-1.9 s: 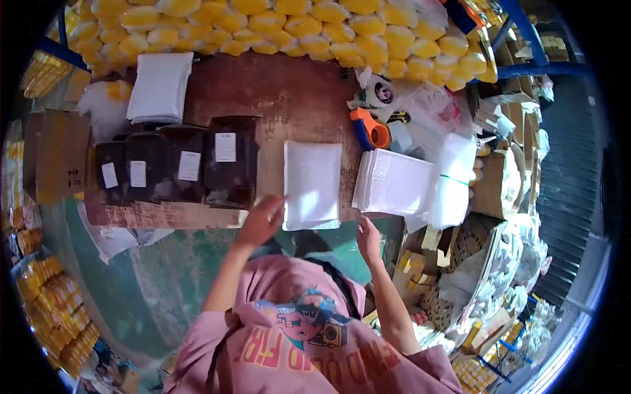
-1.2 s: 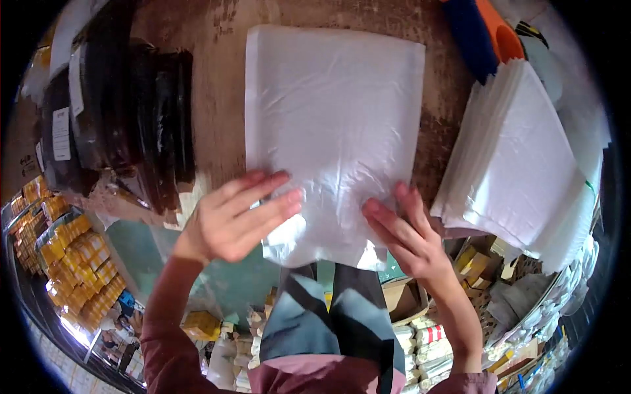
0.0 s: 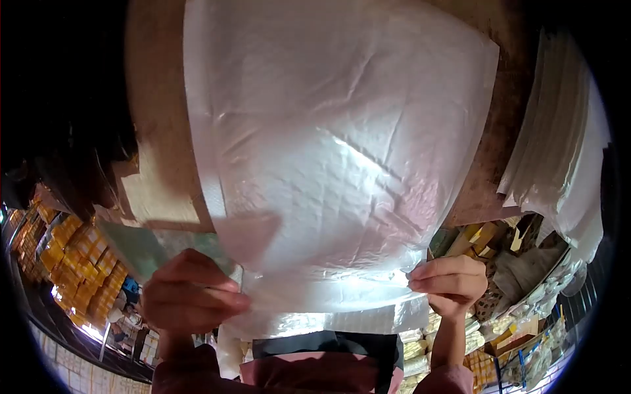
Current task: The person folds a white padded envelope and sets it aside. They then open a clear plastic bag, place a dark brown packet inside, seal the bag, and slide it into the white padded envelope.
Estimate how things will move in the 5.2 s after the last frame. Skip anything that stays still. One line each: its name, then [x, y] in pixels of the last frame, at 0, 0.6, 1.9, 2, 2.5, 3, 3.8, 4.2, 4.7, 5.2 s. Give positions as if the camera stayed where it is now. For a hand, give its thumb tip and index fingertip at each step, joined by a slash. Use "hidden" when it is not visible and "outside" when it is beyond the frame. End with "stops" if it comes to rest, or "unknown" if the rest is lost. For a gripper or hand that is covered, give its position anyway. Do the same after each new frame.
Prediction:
white padded envelope: [330, 158] [336, 161] [338, 132] [339, 135] [349, 146] [350, 147] [358, 209] [366, 242] [442, 248] hidden
left hand: [246, 313]/[230, 312] [271, 297]/[271, 295] [230, 253]/[233, 252] [227, 249]/[229, 247] [226, 241]/[228, 246] [303, 294]/[307, 266] [294, 291]/[226, 236] [219, 272]/[212, 240] [291, 285]/[224, 229] unknown
right hand: [416, 293]/[414, 283] [404, 284]/[404, 281] [417, 253]/[415, 250] [417, 249]/[414, 247] [416, 247]/[416, 252] [314, 318]/[314, 294] [319, 284]/[448, 241] [439, 280]/[439, 259] [468, 270]/[476, 185] unknown

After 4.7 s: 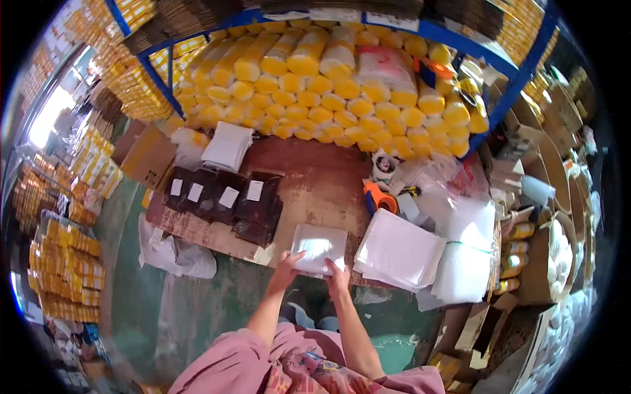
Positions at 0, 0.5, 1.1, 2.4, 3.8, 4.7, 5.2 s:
white padded envelope: [318, 249] [323, 234] [219, 152] [225, 142] stops
clear plastic zip bag: hidden hidden hidden hidden [454, 191] [365, 228] [343, 224]
left hand: [302, 262]/[299, 249] [282, 241]/[296, 216] [209, 153]/[212, 151] [218, 202]/[219, 195] [342, 259]/[341, 254] [353, 195]/[383, 207] [358, 202]/[352, 202]
right hand: [328, 261]/[335, 256] [339, 219]/[337, 209] [233, 138]/[232, 147] [301, 260]/[302, 265] [457, 205]/[461, 196] [370, 262]/[371, 256] [367, 237]/[383, 211]

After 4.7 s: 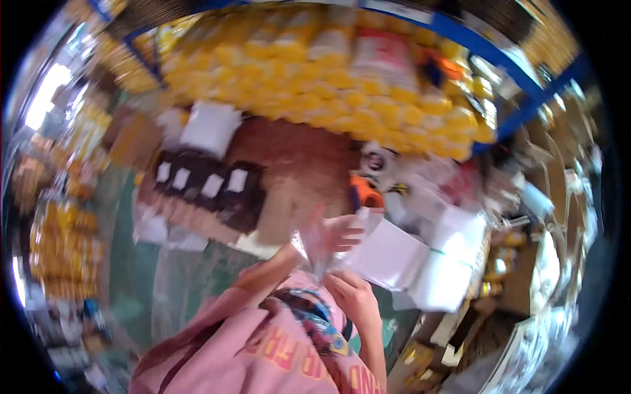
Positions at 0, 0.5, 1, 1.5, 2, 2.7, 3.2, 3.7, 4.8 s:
clear plastic zip bag: [330, 246] [310, 239] [284, 219] [241, 209] [237, 210] [235, 199] [226, 204] [227, 221] [245, 216]
left hand: [324, 208]/[356, 221] [326, 219]/[322, 216] [292, 214]/[290, 212] [256, 238]/[259, 219] [235, 228]/[247, 210] [234, 226]/[246, 211] [229, 234]/[235, 233] [232, 248]/[237, 258] [227, 210]/[229, 200]
right hand: [329, 284]/[331, 279] [327, 263]/[350, 233] [306, 231]/[303, 231] [260, 229]/[260, 229] [244, 219]/[244, 223] [238, 216]/[242, 222] [232, 220]/[233, 229] [232, 240]/[235, 250] [267, 240]/[269, 235]

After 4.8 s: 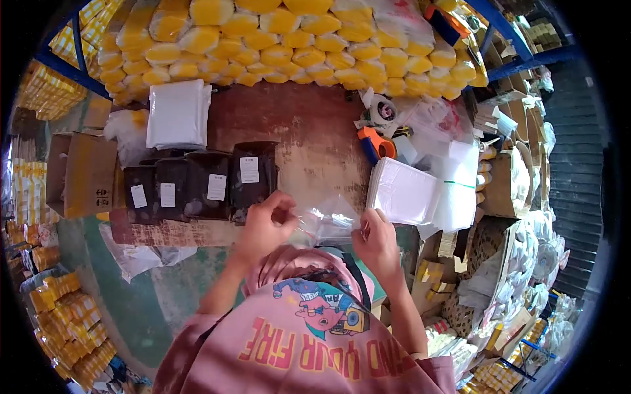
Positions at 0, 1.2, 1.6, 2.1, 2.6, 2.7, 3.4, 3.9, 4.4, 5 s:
clear plastic zip bag: [323, 217] [309, 224] [310, 216] [316, 243] [311, 242] [308, 245] [283, 133] [261, 120] [264, 118] [267, 116]
left hand: [294, 217]/[291, 205] [296, 247]/[297, 239] [299, 247]/[300, 238] [296, 241]/[299, 237] [286, 249]/[285, 243] [283, 251]/[283, 245] [244, 135]/[245, 111] [238, 133]/[229, 130] [235, 136]/[233, 123] [252, 133]/[237, 111]
right hand: [360, 232]/[365, 227] [335, 239]/[341, 232] [340, 231]/[337, 223] [332, 264]/[331, 256] [325, 268]/[329, 268] [320, 270]/[327, 269] [327, 152]/[337, 140] [289, 132]/[295, 130] [285, 143]/[293, 139] [279, 136]/[283, 132]

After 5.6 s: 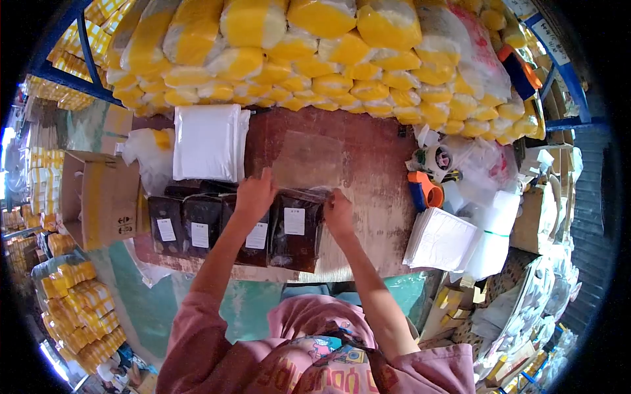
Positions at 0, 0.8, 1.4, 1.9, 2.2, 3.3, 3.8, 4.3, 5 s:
clear plastic zip bag: [307, 165] [315, 178] [380, 242] [407, 276] [417, 278] [407, 286] [405, 295] [390, 292] [382, 289]
dark brown labeled packet: [296, 230] [298, 229] [362, 293] [384, 300] [399, 293] [396, 298] [396, 296] [384, 280] [377, 282]
left hand: [271, 185]/[268, 172] [276, 202]/[279, 187] [335, 277]/[340, 256] [390, 307]/[391, 298] [388, 333]/[393, 308] [375, 293]/[385, 281] [389, 317]/[388, 289] [382, 298]/[378, 299] [374, 299]/[369, 295]
right hand: [328, 200]/[329, 195] [303, 218]/[316, 200] [385, 280]/[383, 268] [403, 314]/[399, 300] [411, 322]/[415, 289] [411, 319]/[406, 292] [407, 317]/[400, 300] [401, 307]/[397, 305] [400, 296]/[395, 305]

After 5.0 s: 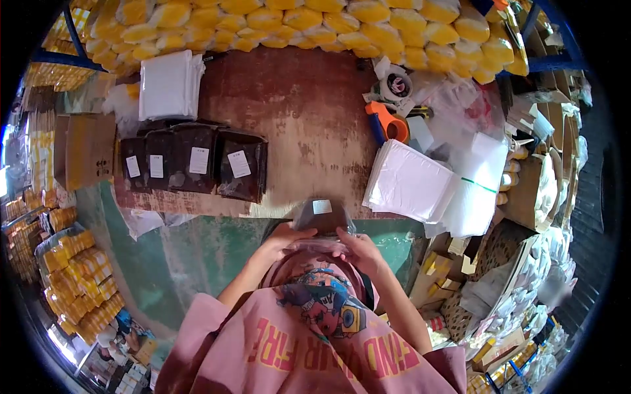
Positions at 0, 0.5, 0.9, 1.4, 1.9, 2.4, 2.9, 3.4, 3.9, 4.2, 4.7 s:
clear plastic zip bag: [321, 221] [326, 224] [327, 223] [329, 221] [330, 216] [334, 229] [332, 231] [331, 232] [332, 222] [332, 224] [333, 216]
dark brown labeled packet: [322, 216] [326, 218] [326, 216] [329, 216] [329, 215] [336, 228] [335, 231] [333, 232] [333, 222] [333, 224] [332, 214]
left hand: [311, 232]/[310, 228] [294, 240]/[300, 233] [308, 240]/[312, 220] [311, 233]/[315, 226] [296, 214]/[301, 223] [356, 225]/[352, 216] [358, 224]/[352, 222] [356, 222]/[352, 223] [358, 216]/[351, 210] [358, 218]/[350, 209] [319, 220]/[311, 214]
right hand: [341, 230]/[336, 242] [363, 232]/[358, 232] [361, 239]/[353, 220] [357, 234]/[351, 229] [363, 216]/[362, 221] [364, 215]/[361, 220] [363, 219]/[361, 223] [366, 222]/[361, 224] [363, 213]/[360, 216] stops

